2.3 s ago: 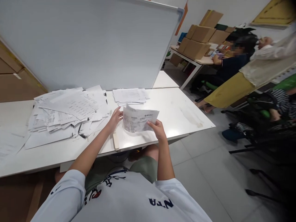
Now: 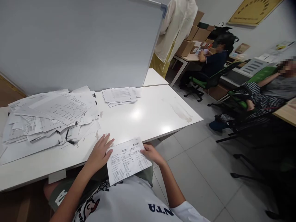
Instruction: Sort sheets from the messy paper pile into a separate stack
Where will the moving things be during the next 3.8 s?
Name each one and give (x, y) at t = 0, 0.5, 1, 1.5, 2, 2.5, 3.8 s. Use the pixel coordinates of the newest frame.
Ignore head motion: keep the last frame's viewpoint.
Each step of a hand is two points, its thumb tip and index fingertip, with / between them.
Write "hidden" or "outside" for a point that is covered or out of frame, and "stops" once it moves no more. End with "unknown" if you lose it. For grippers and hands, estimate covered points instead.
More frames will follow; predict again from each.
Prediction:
printed form sheets with tables: (128, 160) (129, 162) (128, 149) (127, 146) (125, 145) (137, 100) (119, 101)
white sheets with a blank side: (58, 107) (58, 107) (58, 107) (58, 107) (58, 107) (58, 107) (53, 113)
small cream stapler: hidden hidden (104, 135) (105, 137) (106, 138) (107, 140) (105, 143)
left hand: (112, 149)/(115, 139) (113, 150)/(111, 137) (116, 141)/(113, 131) (119, 129)/(118, 123) (116, 126)/(119, 123) (111, 131)/(113, 129) (79, 124)/(79, 118)
right hand: (139, 151)/(137, 150) (142, 152)/(140, 151) (142, 144)/(140, 144) (140, 141)/(137, 141) (141, 142)/(139, 142) (149, 102)/(149, 102) (138, 132)/(141, 125)

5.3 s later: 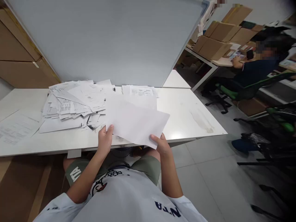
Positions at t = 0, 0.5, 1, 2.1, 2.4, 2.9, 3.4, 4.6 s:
white sheets with a blank side: (136, 121) (135, 123) (150, 132) (133, 161) (135, 154) (138, 148) (138, 142) (142, 94)
left hand: (112, 125)/(114, 125) (119, 130)/(119, 127) (142, 135)/(143, 132) (124, 153)/(122, 144) (119, 150)/(119, 144) (131, 124)/(132, 120) (128, 125)/(132, 123) (100, 119)/(101, 116)
right hand: (152, 135)/(146, 129) (150, 127)/(150, 126) (160, 132)/(163, 131) (156, 155)/(156, 152) (152, 154)/(152, 150) (153, 149)/(152, 147) (152, 148)/(150, 146) (154, 98)/(157, 97)

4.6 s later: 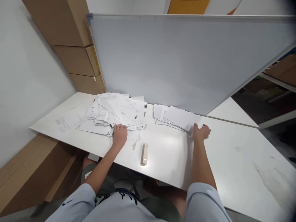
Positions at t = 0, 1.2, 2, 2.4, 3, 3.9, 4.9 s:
sheets with a printed box outline: (129, 112) (131, 113) (136, 118) (139, 117) (156, 118) (194, 163) (162, 195)
left hand: (127, 130)/(128, 128) (128, 125)/(130, 123) (129, 123)/(132, 121) (130, 124)/(134, 120) (139, 129)/(137, 138) (160, 161)/(159, 147) (137, 176)/(136, 166)
right hand: (195, 125)/(199, 125) (192, 141)/(192, 141) (196, 139)/(194, 137) (195, 138)/(194, 137) (175, 141)/(171, 134) (202, 171)/(210, 168) (180, 202)/(179, 199)

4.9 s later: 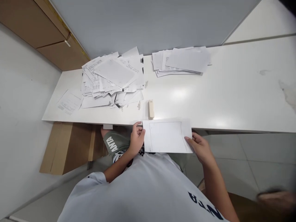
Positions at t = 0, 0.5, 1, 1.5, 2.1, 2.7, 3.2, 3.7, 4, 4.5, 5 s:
sheets with a printed box outline: (167, 136) (173, 132) (180, 137) (180, 66) (177, 64) stops
text sheets with black smudged edges: (115, 73) (115, 73) (115, 73) (115, 73) (115, 73) (121, 79) (131, 83) (120, 66) (135, 93) (111, 114) (134, 131)
left hand: (145, 130)/(141, 123) (158, 106)/(160, 95) (164, 107)/(164, 96) (149, 114)/(149, 107) (145, 112)/(148, 108) (123, 94)/(125, 89) (135, 95)/(136, 95) (119, 89)/(125, 93) (119, 108)/(124, 108) (93, 112)/(92, 104) (108, 123)/(105, 113)
right hand: (185, 137)/(184, 136) (190, 134)/(189, 132) (202, 135)/(201, 133) (192, 64)/(197, 58) (177, 83)/(175, 81) (179, 84)/(175, 81) (177, 83)/(174, 83) (169, 87)/(165, 83) (155, 95)/(153, 90) (129, 114)/(130, 110) (151, 129)/(155, 132)

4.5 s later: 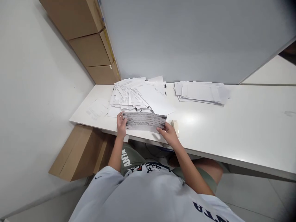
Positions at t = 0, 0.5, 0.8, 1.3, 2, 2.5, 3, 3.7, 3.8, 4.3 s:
text sheets with black smudged edges: (145, 122) (163, 143) (196, 155) (199, 151) (203, 152) (228, 99) (207, 92) (209, 89) stops
plain white sheets: (156, 101) (156, 101) (156, 101) (156, 101) (156, 101) (156, 101) (158, 99) (189, 109) (200, 110) (211, 121)
left hand: (126, 118)/(124, 112) (137, 130)/(134, 121) (165, 137)/(163, 124) (187, 120)/(188, 116) (188, 119)/(192, 117) (163, 115)/(156, 105) (162, 114)/(159, 108) (166, 111)/(165, 108) (171, 113)/(171, 109) (187, 112)/(188, 107)
right hand: (157, 126)/(156, 123) (180, 145)/(182, 149) (213, 160)/(213, 162) (217, 152)/(214, 153) (223, 152)/(220, 153) (245, 105)/(246, 105) (192, 98)/(196, 92) (204, 110)/(205, 105) (213, 111)/(212, 105) (229, 131)/(241, 120)

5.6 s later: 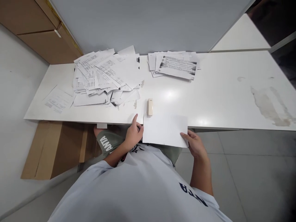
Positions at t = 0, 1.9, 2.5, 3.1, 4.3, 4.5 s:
plain white sheets: (165, 130) (173, 66) stops
sheets with a printed letterhead: hidden (119, 74) (115, 75) (121, 76) (121, 99) (120, 106)
left hand: (141, 126)/(137, 114) (126, 94)/(126, 89) (122, 94)/(113, 82) (120, 91)/(114, 83) (107, 107)/(106, 103) (106, 111)/(103, 106)
right hand: (179, 133)/(178, 131) (189, 65)/(193, 59) (124, 94)/(125, 83) (137, 80)/(135, 82) (141, 106)/(141, 105) (140, 107)/(141, 105)

